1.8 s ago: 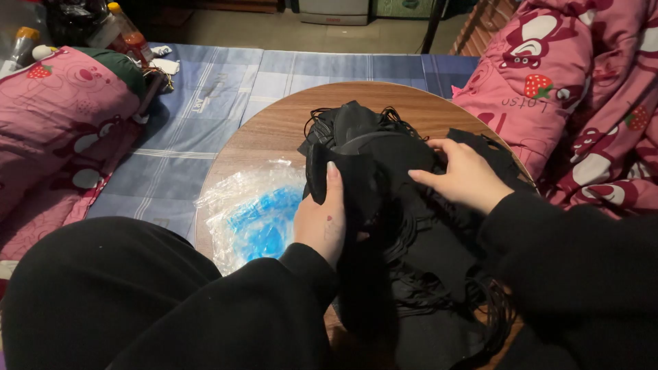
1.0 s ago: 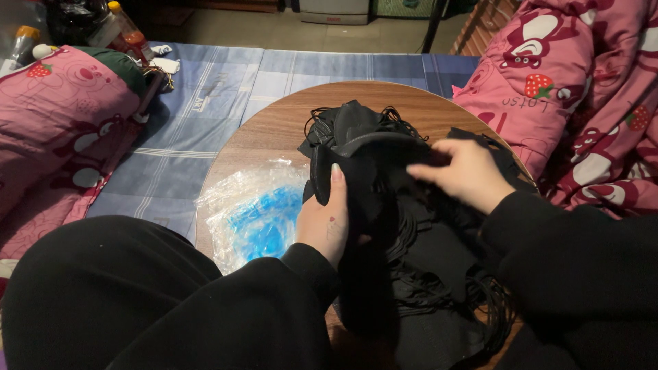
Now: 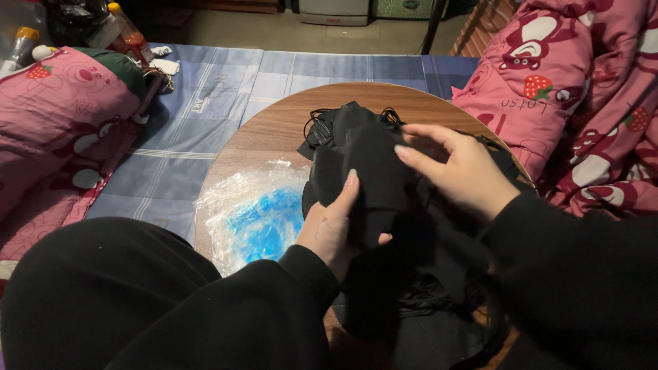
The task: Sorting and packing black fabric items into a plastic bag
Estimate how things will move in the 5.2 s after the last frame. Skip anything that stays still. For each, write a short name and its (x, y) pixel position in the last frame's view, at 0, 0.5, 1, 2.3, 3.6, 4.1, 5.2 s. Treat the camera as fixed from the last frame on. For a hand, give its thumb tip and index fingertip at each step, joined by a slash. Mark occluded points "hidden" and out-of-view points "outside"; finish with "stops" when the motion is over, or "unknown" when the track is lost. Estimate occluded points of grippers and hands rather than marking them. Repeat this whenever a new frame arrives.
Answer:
stack of black face masks: (344, 190) (361, 198) (371, 199) (366, 199) (399, 183) (400, 184) (390, 197)
black face mask: (378, 170) (382, 188) hidden hidden hidden hidden hidden
clear plastic bag: (255, 220) (255, 220) (255, 220) (255, 220) (271, 218) (271, 225) (349, 186)
left hand: (361, 166)/(361, 187) (383, 173)/(375, 197) (404, 182)/(391, 203) (382, 196)/(380, 229) (253, 203)/(223, 218) (233, 209)/(222, 218) (287, 156)/(305, 158)
right hand: (397, 158)/(401, 133) (393, 172)/(388, 152) (387, 176)/(381, 161) (376, 203)/(362, 157) (418, 163)/(418, 172) (415, 168)/(416, 176) (406, 166)/(413, 184)

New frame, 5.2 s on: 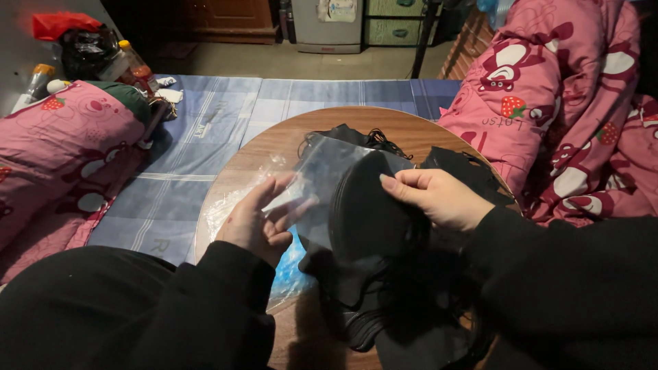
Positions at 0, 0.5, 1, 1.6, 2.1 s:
stack of black face masks: (372, 211) (365, 223) (366, 234) (373, 228) (379, 218)
clear plastic bag: (329, 200) (262, 146) (340, 203) (336, 179) (336, 179)
left hand: (270, 174)/(289, 175) (264, 162)/(270, 144) (334, 214)/(341, 217) (338, 202)/(346, 168) (377, 225)/(380, 194)
right hand: (385, 180)/(393, 197) (383, 202)/(379, 207) (375, 219)/(361, 201) (380, 200)/(378, 201) (392, 176)/(390, 184)

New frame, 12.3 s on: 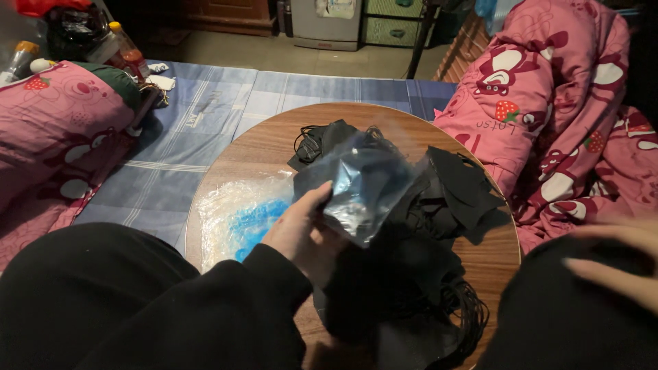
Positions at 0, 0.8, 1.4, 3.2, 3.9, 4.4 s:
stack of black face masks: (365, 187) (409, 212) (373, 216) hidden hidden hidden
clear plastic bag: (362, 185) (407, 198) (367, 209) hidden hidden hidden
left hand: (328, 184)/(340, 193) (359, 214)/(362, 232) (357, 216)/(366, 229) (307, 215)/(326, 213) (302, 212)/(324, 213) (309, 229)/(330, 241)
right hand: (565, 269)/(559, 228) (440, 190)/(420, 196) (458, 183)/(439, 194) outside unknown

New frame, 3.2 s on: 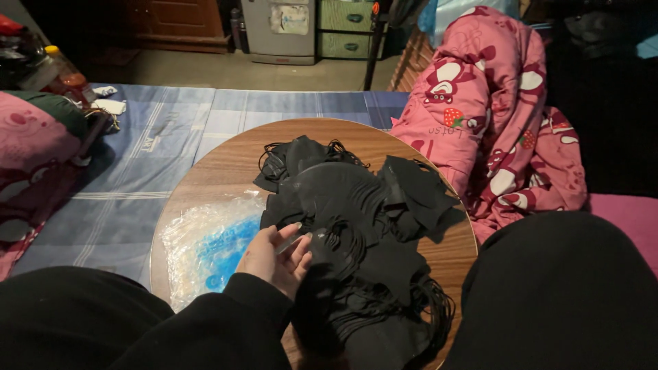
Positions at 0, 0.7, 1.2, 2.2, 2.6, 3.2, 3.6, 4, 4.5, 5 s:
black face mask: (419, 190) (419, 190) (419, 190) (414, 197) (403, 128) (342, 253) (328, 239) (324, 238) (304, 226) (315, 222)
black face mask: hidden hidden hidden hidden (423, 206) (423, 206) (415, 199) (415, 200) (387, 194) (364, 231)
left hand: (272, 230)/(291, 227) (267, 228)/(289, 228) (274, 245)/(296, 255) (310, 252)/(321, 264) (306, 236)/(320, 259) (338, 259)/(340, 283) (327, 248)/(333, 272) (323, 246)/(331, 271) (303, 234)/(317, 255) (329, 240)/(337, 267)

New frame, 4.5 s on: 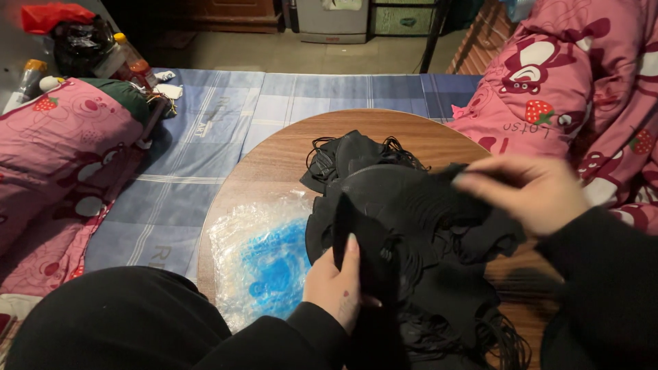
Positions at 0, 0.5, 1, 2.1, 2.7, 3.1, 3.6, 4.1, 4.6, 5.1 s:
black face mask: (360, 242) (377, 244) (368, 248) (367, 250) (328, 228) (337, 237) (339, 237) (341, 239) (338, 223) (345, 231)
black face mask: (452, 200) (424, 244) (389, 240) (390, 244) (338, 224) (348, 233) (350, 234) (352, 235) hidden hidden
black face mask: hidden hidden hidden hidden (398, 194) (398, 194) (392, 193) (399, 122) (388, 218) (381, 226)
left hand: (354, 242)/(368, 265) (385, 254)/(391, 283) (385, 244)/(399, 274) (383, 238)/(403, 266) (331, 217)/(343, 246) (336, 223)/(350, 247) (338, 224)/(350, 245) (340, 224)/(357, 242) (327, 209)/(383, 235) (376, 221)/(385, 259)
right hand: (470, 189)/(466, 175) (432, 223)/(426, 208) (405, 222)/(392, 201) (398, 219)/(385, 207) (423, 206)/(430, 193) (420, 204)/(435, 178) (400, 206)/(399, 179) (436, 155)/(430, 127) (415, 201)/(412, 181) (388, 216)/(386, 193)

